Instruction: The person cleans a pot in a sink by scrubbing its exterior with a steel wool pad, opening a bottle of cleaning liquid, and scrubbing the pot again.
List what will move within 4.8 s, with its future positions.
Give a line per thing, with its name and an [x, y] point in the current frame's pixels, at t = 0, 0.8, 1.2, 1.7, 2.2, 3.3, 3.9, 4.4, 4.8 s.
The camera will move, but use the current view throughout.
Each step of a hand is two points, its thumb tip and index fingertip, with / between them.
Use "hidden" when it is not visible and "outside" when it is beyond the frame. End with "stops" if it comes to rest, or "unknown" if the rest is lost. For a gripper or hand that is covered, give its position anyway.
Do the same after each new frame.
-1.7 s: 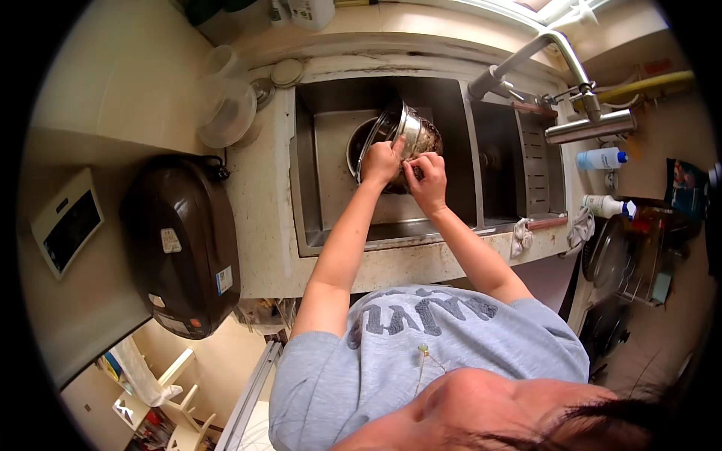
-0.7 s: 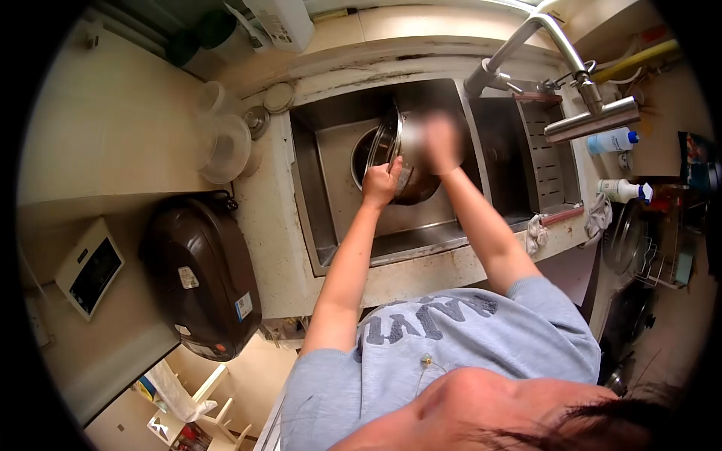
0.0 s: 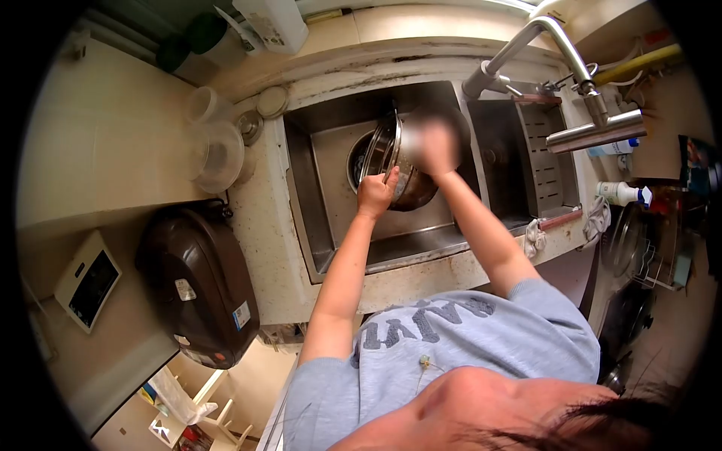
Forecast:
steel wool pad: hidden hidden [426, 129] hidden hidden [437, 170] [432, 150] [431, 146] [433, 139]
right hand: [416, 133]/[423, 133] [420, 136]/[427, 141] [419, 128]/[426, 132] [422, 145]/[429, 147] [420, 124]/[425, 128] [424, 166]/[426, 162] [420, 150]/[424, 151] [423, 142]/[426, 144] [421, 135]/[422, 134]

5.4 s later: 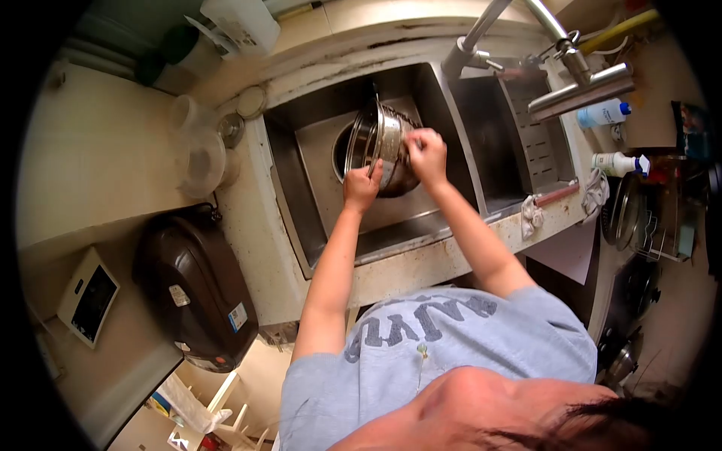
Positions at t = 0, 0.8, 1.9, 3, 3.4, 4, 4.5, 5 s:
stainless steel pot with black handles: [386, 148] [387, 148] [387, 148] [389, 149] [387, 148] [391, 150] [393, 162] [390, 159]
steel wool pad: [416, 133] [416, 151] [427, 140] hidden hidden hidden [429, 151] [403, 146]
left hand: [383, 162]/[374, 179] [382, 163]/[375, 177] [383, 164]/[375, 180] [382, 163]/[373, 178] [385, 166]/[374, 182] [382, 165]/[372, 182] [365, 145]/[376, 159] [362, 121]/[373, 130]
right hand: [407, 137]/[408, 137] [405, 140]/[405, 140] [415, 139]/[419, 142] [413, 130]/[417, 132] [400, 131]/[405, 131] [401, 95]/[402, 106] [424, 139]/[426, 138] [395, 141]/[399, 138]

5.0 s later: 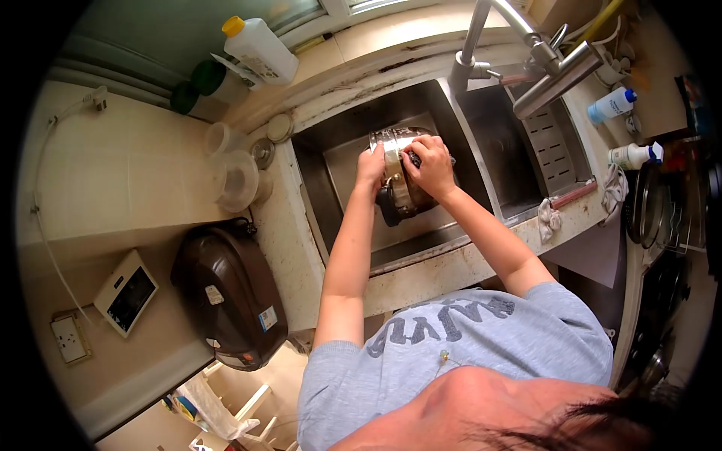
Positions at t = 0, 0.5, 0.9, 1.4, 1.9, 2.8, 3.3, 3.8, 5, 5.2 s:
steel wool pad: [413, 159] [401, 171] [398, 155] [396, 138] [393, 123] hidden hidden hidden [383, 148] [377, 137]
left hand: [378, 140]/[390, 148] [382, 167]/[376, 157] [382, 171]/[377, 156] [382, 172]/[376, 157] [383, 173]/[379, 156] [386, 175]/[373, 153] [383, 159]/[374, 154] [378, 157]/[372, 154] [379, 164]/[369, 163] [381, 166]/[371, 163]
right hand: [405, 155]/[409, 152] [399, 169]/[401, 157] [391, 152]/[392, 140] [391, 150]/[393, 135] [391, 127]/[396, 125] [389, 128]/[396, 127] [370, 139]/[377, 134] [379, 151]/[376, 146] [378, 157]/[374, 149] [370, 144]/[368, 136]

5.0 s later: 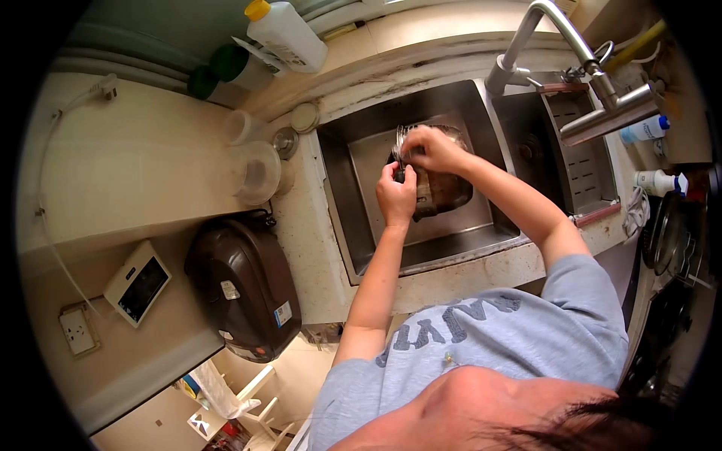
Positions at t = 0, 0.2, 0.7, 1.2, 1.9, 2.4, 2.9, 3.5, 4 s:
steel wool pad: [415, 151] [409, 138] [406, 122] [419, 160] [410, 139] [411, 149] [411, 154] [420, 163] [427, 171]
right hand: [409, 160]/[405, 150] [402, 144]/[400, 135] [404, 124]/[404, 118] [420, 165]/[406, 163] [404, 153]/[404, 149] [405, 161]/[404, 156] [406, 165]/[405, 158] [397, 126]/[402, 126] [421, 169]/[416, 164]

